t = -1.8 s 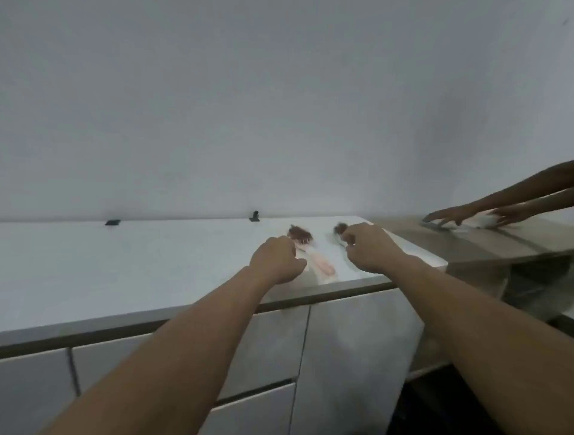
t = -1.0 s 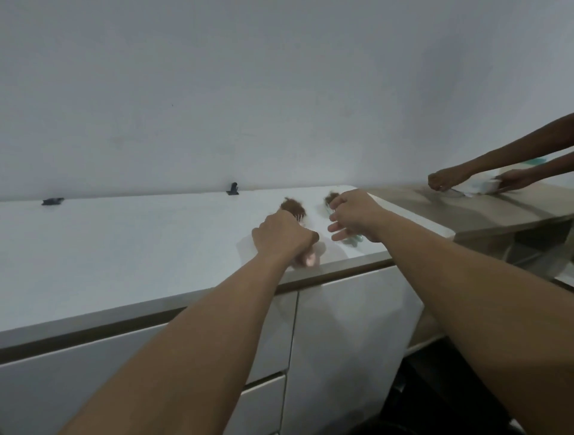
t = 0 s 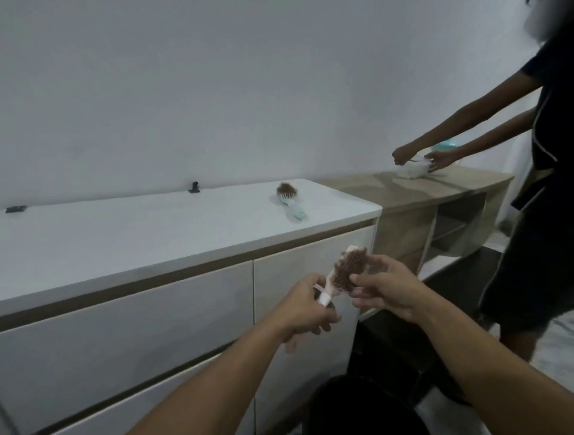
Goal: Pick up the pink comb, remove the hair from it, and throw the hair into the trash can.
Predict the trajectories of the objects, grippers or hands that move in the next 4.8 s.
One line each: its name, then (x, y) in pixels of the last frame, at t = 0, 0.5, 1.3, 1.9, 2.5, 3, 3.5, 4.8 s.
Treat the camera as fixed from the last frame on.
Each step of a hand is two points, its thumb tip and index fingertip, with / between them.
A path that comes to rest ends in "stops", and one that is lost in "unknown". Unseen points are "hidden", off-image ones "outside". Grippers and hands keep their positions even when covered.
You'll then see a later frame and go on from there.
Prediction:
pink comb: (328, 292) (348, 384) outside outside (368, 434) outside outside outside
clump of brown hair: (350, 266) (365, 373) outside outside (379, 434) outside (381, 433) outside
left hand: (338, 316)/(332, 292) (365, 384)/(351, 399) outside outside outside outside (357, 422)/outside outside
right hand: (352, 283)/(358, 260) (377, 374)/(380, 369) outside/(379, 424) (387, 434)/(383, 409) outside/(378, 420) (397, 432)/(398, 429) (394, 431)/(393, 427) outside/(374, 431)

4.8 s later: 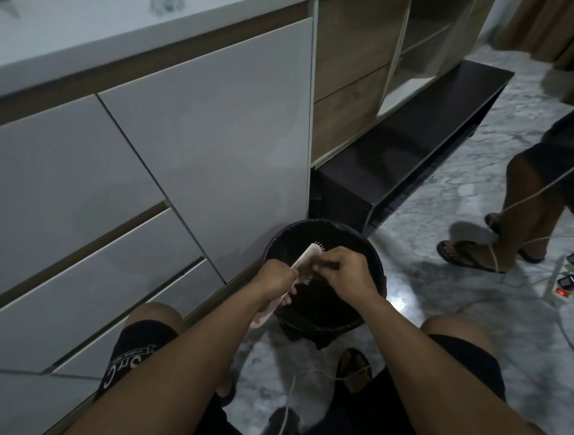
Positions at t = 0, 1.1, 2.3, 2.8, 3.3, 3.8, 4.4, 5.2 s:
pink comb: (291, 276) (291, 274) (284, 265) (287, 269) (284, 270) (294, 282) (293, 285) (289, 275)
clump of brown hair: (316, 265) (326, 260) (330, 274) (333, 278) (319, 292) hidden hidden hidden
left hand: (293, 274)/(296, 286) (284, 277)/(292, 279) (281, 266)/(287, 266) (295, 257)/(292, 267) (296, 255)/(291, 267) (301, 271)/(300, 278) (300, 274)/(301, 286) (285, 284)/(291, 278)
right hand: (316, 267)/(312, 259) (335, 258)/(329, 252) (334, 269)/(330, 266) (342, 271)/(338, 269) (325, 292)/(325, 272) (317, 259)/(322, 246) (320, 261)/(320, 256) (321, 272)/(325, 269)

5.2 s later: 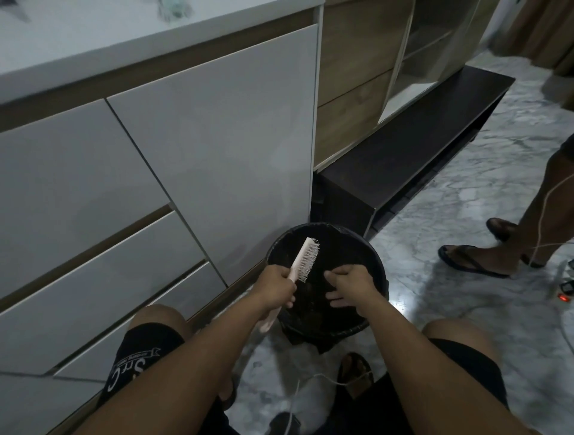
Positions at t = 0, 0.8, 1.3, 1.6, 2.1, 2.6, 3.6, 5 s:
pink comb: (292, 279) (303, 285) (302, 279) (304, 281) (302, 278) (303, 279) (303, 274) (305, 282)
left hand: (288, 288)/(294, 281) (302, 297)/(311, 277) (297, 293)/(303, 272) (298, 293)/(305, 274) (304, 285)/(304, 277) (301, 287)/(305, 282) (300, 282)/(305, 279) (306, 288)/(315, 279)
right hand: (324, 275)/(328, 273) (332, 263)/(337, 258) (311, 278)/(333, 250) (322, 264)/(335, 253) (313, 269)/(332, 242) (329, 251)/(332, 251) (317, 271)/(333, 238) (338, 243)/(333, 241)

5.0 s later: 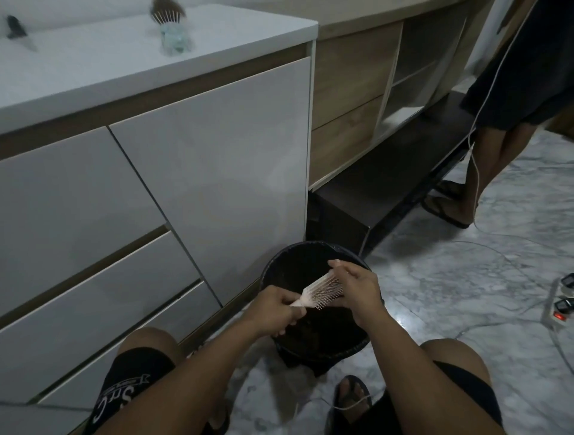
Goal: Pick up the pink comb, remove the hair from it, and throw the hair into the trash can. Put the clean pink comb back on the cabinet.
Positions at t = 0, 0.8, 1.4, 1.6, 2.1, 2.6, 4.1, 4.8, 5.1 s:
pink comb: (300, 302) (294, 297) (298, 295) (298, 300) (267, 279) (206, 157) (18, 51) (19, 56) (19, 56)
left hand: (301, 309)/(310, 300) (283, 304)/(296, 277) (285, 299)/(297, 287) (285, 306)/(298, 292) (255, 288)/(253, 279) (205, 165)/(200, 150) (2, 54)/outside (123, 16)/(118, 28) (185, 16)/(162, 29)
right hand: (333, 263)/(328, 261) (346, 269)/(346, 272) (323, 275)/(330, 267) (342, 275)/(336, 275) (321, 269)/(331, 261) (242, 117)/(253, 87) (42, 35)/(38, 35) (199, 10)/(193, 14) (208, 12)/(199, 8)

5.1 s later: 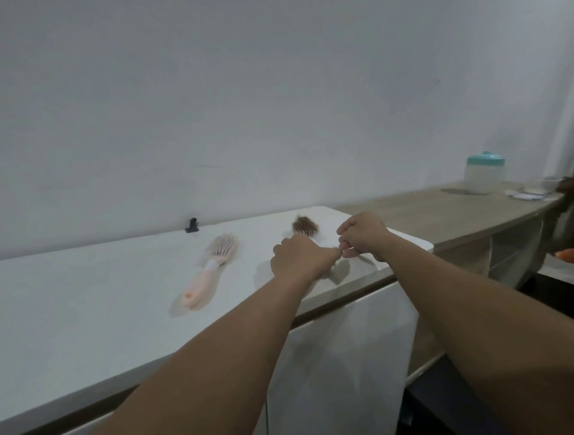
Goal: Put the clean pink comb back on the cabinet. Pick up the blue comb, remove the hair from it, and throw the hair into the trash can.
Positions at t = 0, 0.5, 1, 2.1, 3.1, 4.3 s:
light blue comb: (311, 244) (320, 249) (346, 281) outside outside outside
clump of brown hair: (305, 225) (322, 228) (382, 241) outside outside outside
left hand: (339, 250)/(315, 253) (316, 257)/(310, 254) (343, 332)/(349, 283) outside outside outside
right hand: (345, 237)/(339, 234) (333, 231)/(332, 232) (388, 252)/(377, 244) outside outside outside

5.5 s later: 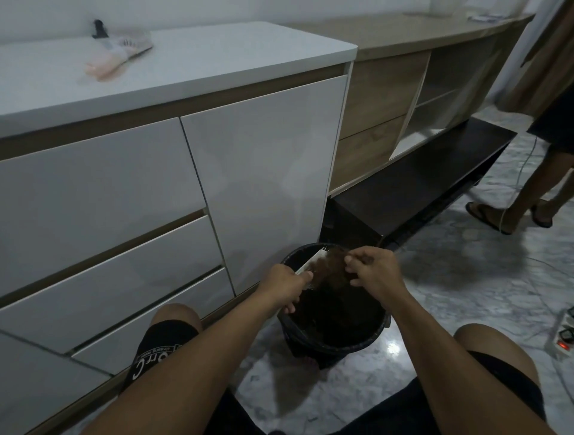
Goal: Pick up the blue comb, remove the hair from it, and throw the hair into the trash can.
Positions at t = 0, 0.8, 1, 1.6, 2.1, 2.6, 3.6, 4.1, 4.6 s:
light blue comb: (300, 273) (298, 278) (299, 280) (297, 283) (297, 282) (305, 276) (303, 276) (309, 276) (315, 278)
clump of brown hair: (330, 266) (328, 265) (324, 269) (321, 268) (322, 265) (330, 271) (335, 261) (338, 262) (343, 260)
left hand: (310, 273)/(303, 290) (306, 280)/(306, 289) (307, 281)/(305, 290) (307, 282)/(304, 293) (305, 279)/(303, 288) (309, 276)/(310, 283) (310, 273)/(309, 280) (317, 271)/(316, 278) (322, 273)/(323, 280)
right hand: (347, 259)/(344, 254) (330, 278)/(324, 249) (332, 263)/(330, 256) (326, 272)/(322, 267) (323, 270)/(322, 259) (324, 258)/(329, 255) (344, 260)/(345, 256) (337, 261)/(341, 259) (344, 260)/(345, 256)

